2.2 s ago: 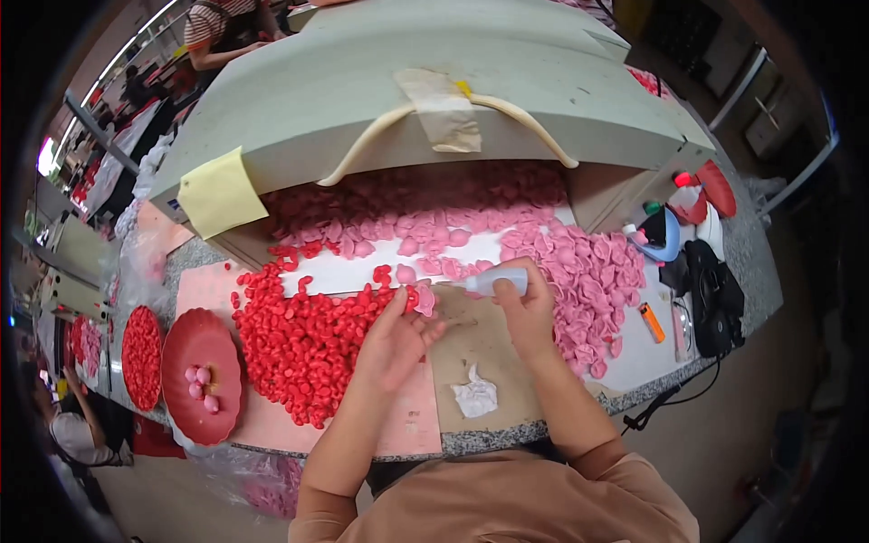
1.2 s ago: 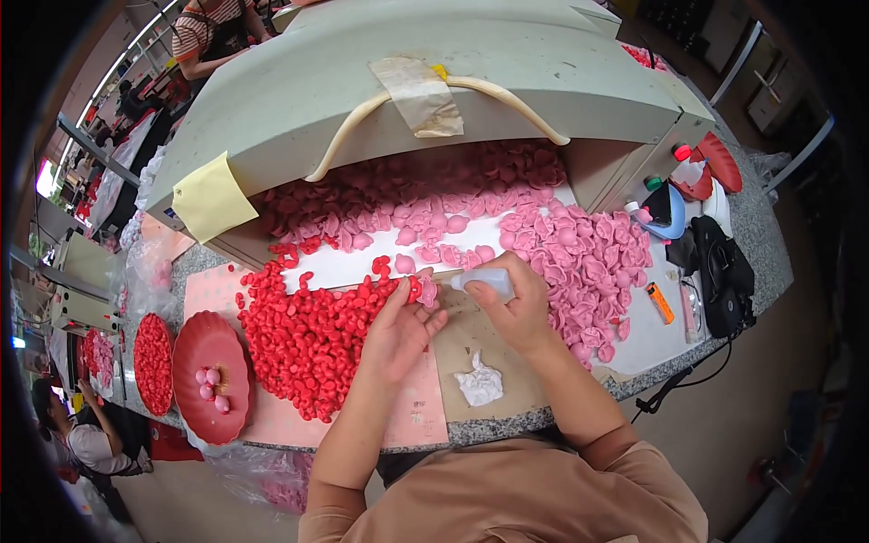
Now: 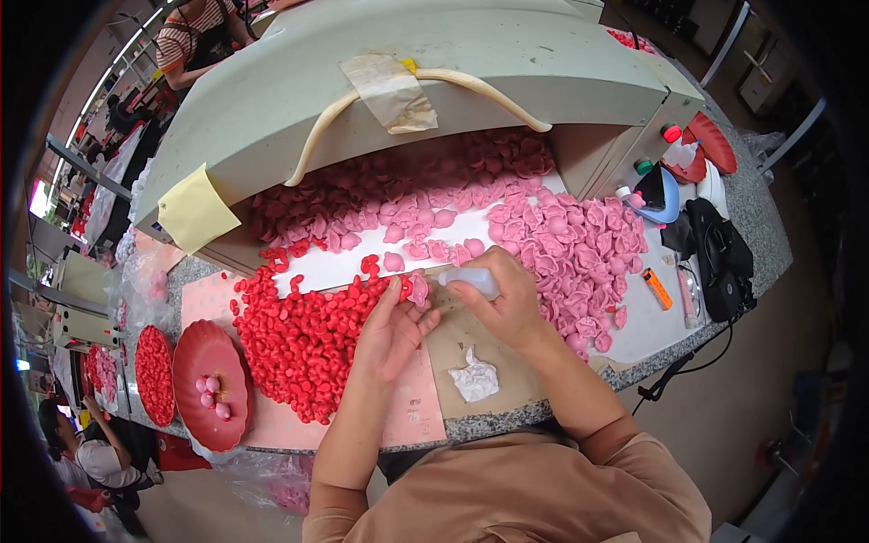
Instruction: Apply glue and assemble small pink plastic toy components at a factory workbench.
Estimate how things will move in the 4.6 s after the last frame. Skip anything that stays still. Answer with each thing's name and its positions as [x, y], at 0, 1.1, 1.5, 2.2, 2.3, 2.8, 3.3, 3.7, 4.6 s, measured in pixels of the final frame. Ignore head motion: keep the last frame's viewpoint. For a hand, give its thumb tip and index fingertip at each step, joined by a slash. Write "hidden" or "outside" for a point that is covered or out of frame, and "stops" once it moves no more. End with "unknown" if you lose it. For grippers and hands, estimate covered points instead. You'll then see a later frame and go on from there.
left hand: [392, 280]/[416, 278] [390, 279]/[417, 276] [389, 279]/[416, 277] [383, 279]/[402, 275] [386, 280]/[402, 271] [405, 292]/[397, 257] stops

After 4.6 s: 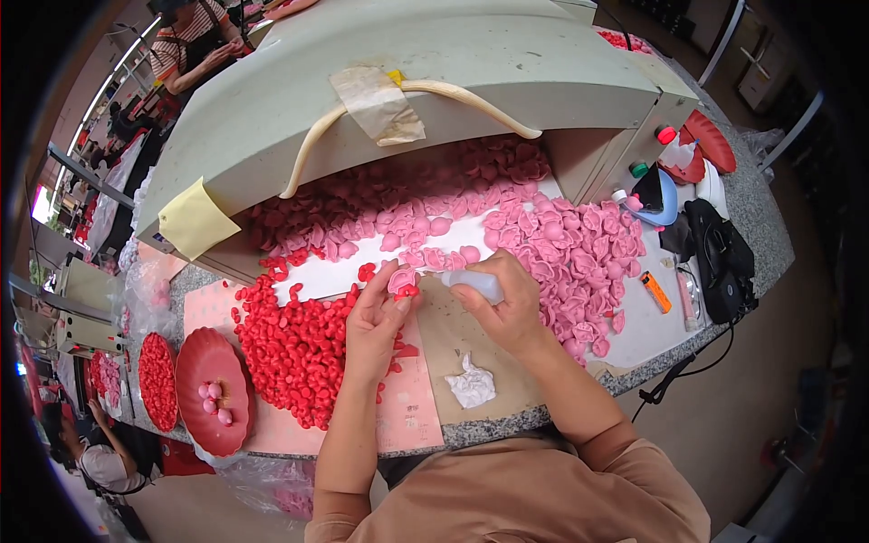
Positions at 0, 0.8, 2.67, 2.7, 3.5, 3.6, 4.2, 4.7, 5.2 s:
small translucent glue bottle: hidden [466, 290] [469, 289] [469, 289] [464, 291] [467, 292] [540, 269] [497, 307] [486, 319]
pink toy shell with red feet: [403, 284] [402, 284] [404, 293] [404, 293] [402, 292] [404, 292] [375, 283] [370, 279] [375, 273]
pink toy half shell: hidden hidden hidden hidden hidden hidden [504, 271] [460, 324] [462, 312]
left hand: [408, 301]/[393, 263] [405, 300]/[393, 264] [386, 294]/[402, 269] [386, 295]/[402, 269] [387, 296]/[401, 270] [387, 296]/[402, 270] [353, 289]/[367, 259] [348, 286]/[362, 257] [353, 282]/[370, 252]

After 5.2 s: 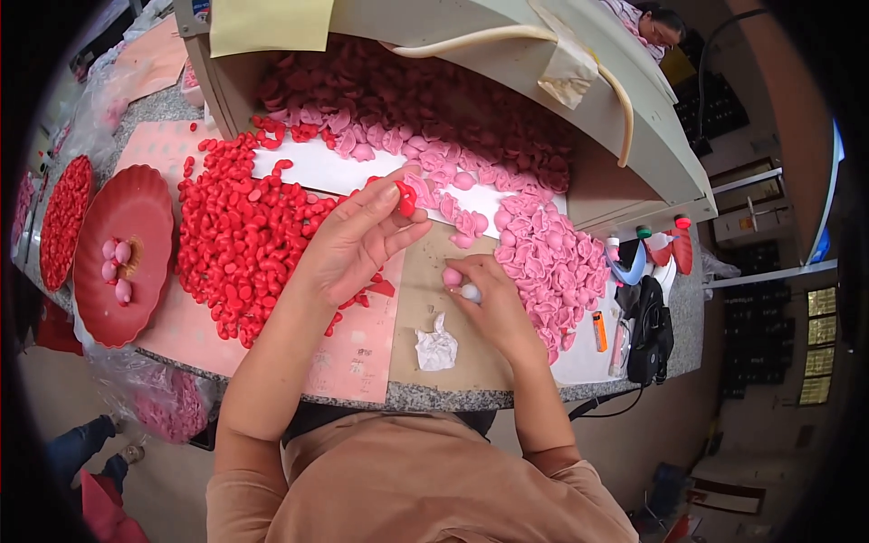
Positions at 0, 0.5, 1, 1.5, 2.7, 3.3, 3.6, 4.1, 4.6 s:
small translucent glue bottle: [470, 292] [509, 260] [498, 271] [483, 275] [480, 289] [485, 287] [490, 289] [481, 287] [482, 277]
pink toy shell with red feet: [409, 194] [426, 231] [431, 237] [434, 244] [443, 268] [437, 268] [438, 270] [438, 267] [442, 253]
pink toy half shell: [452, 276] [496, 234] [466, 241] [451, 242] [451, 270] [441, 266] [442, 267] [442, 264] [446, 250]
left hand: [386, 192]/[409, 171] [408, 220]/[433, 203] [418, 229]/[436, 213] [424, 234]/[440, 219] [437, 282]/[447, 265] [408, 270]/[421, 250] [408, 268]/[420, 250] [419, 275]/[420, 245] [424, 261]/[425, 230]
right hand: [455, 293]/[454, 268] [516, 246]/[487, 209] [457, 266]/[471, 228] [447, 266]/[457, 231] [436, 288]/[454, 249] [444, 285]/[442, 256] [446, 286]/[449, 266] [434, 288]/[450, 249] [438, 275]/[455, 239]

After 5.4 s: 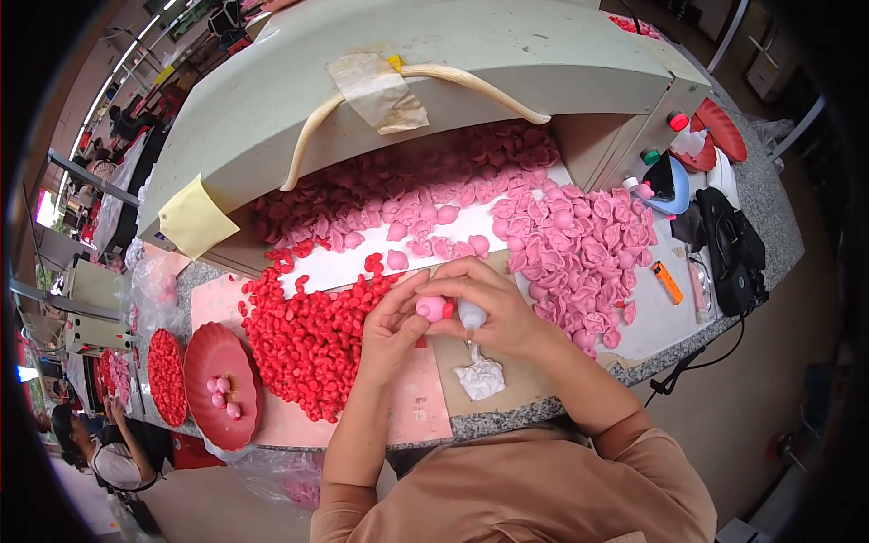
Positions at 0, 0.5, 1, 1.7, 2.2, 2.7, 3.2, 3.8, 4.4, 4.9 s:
small translucent glue bottle: [471, 314] [470, 321] [470, 322] [470, 322] [471, 322] [471, 313] [469, 300] [472, 307] [469, 309] [474, 296]
pink toy shell with red feet: [436, 310] [434, 311] [434, 313] [434, 312] [433, 313] [434, 305] [427, 289] [424, 298] [422, 297] [418, 291]
pink toy half shell: [430, 308] [428, 311] [428, 313] [428, 313] [428, 313] [429, 304] [424, 293] [427, 300] [427, 299] [413, 294]
left hand: [418, 316]/[417, 270] [416, 321]/[418, 287] [415, 324]/[420, 292] [415, 325]/[418, 294] unknown
right hand: [434, 335]/[426, 294] [433, 333]/[428, 296] [435, 331]/[429, 296] [437, 330]/[430, 297] [435, 333]/[429, 297] [435, 327]/[427, 289] [435, 312]/[430, 278] [433, 319]/[428, 285] [432, 317]/[428, 284] [437, 316]/[426, 275]

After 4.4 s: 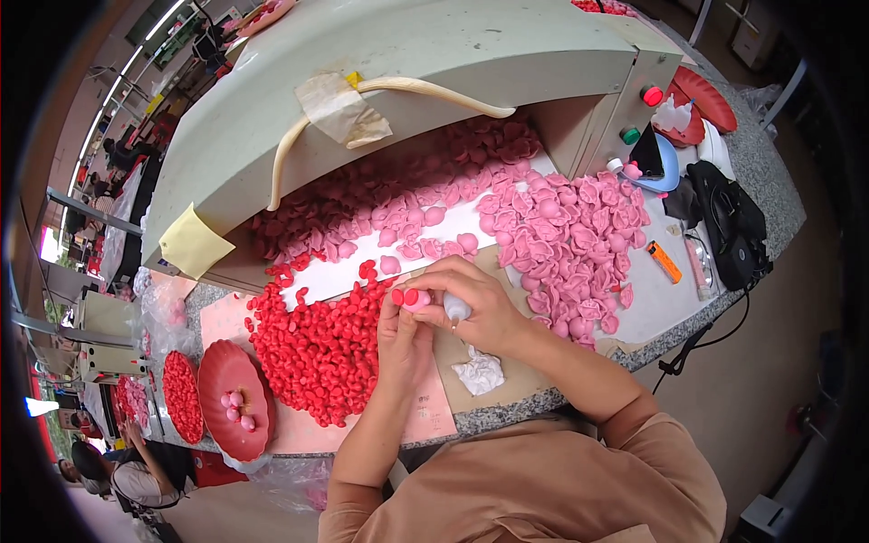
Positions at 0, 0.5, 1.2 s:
left hand: [408, 311]/[408, 286] [409, 311]/[384, 287] [420, 307]/[414, 282]

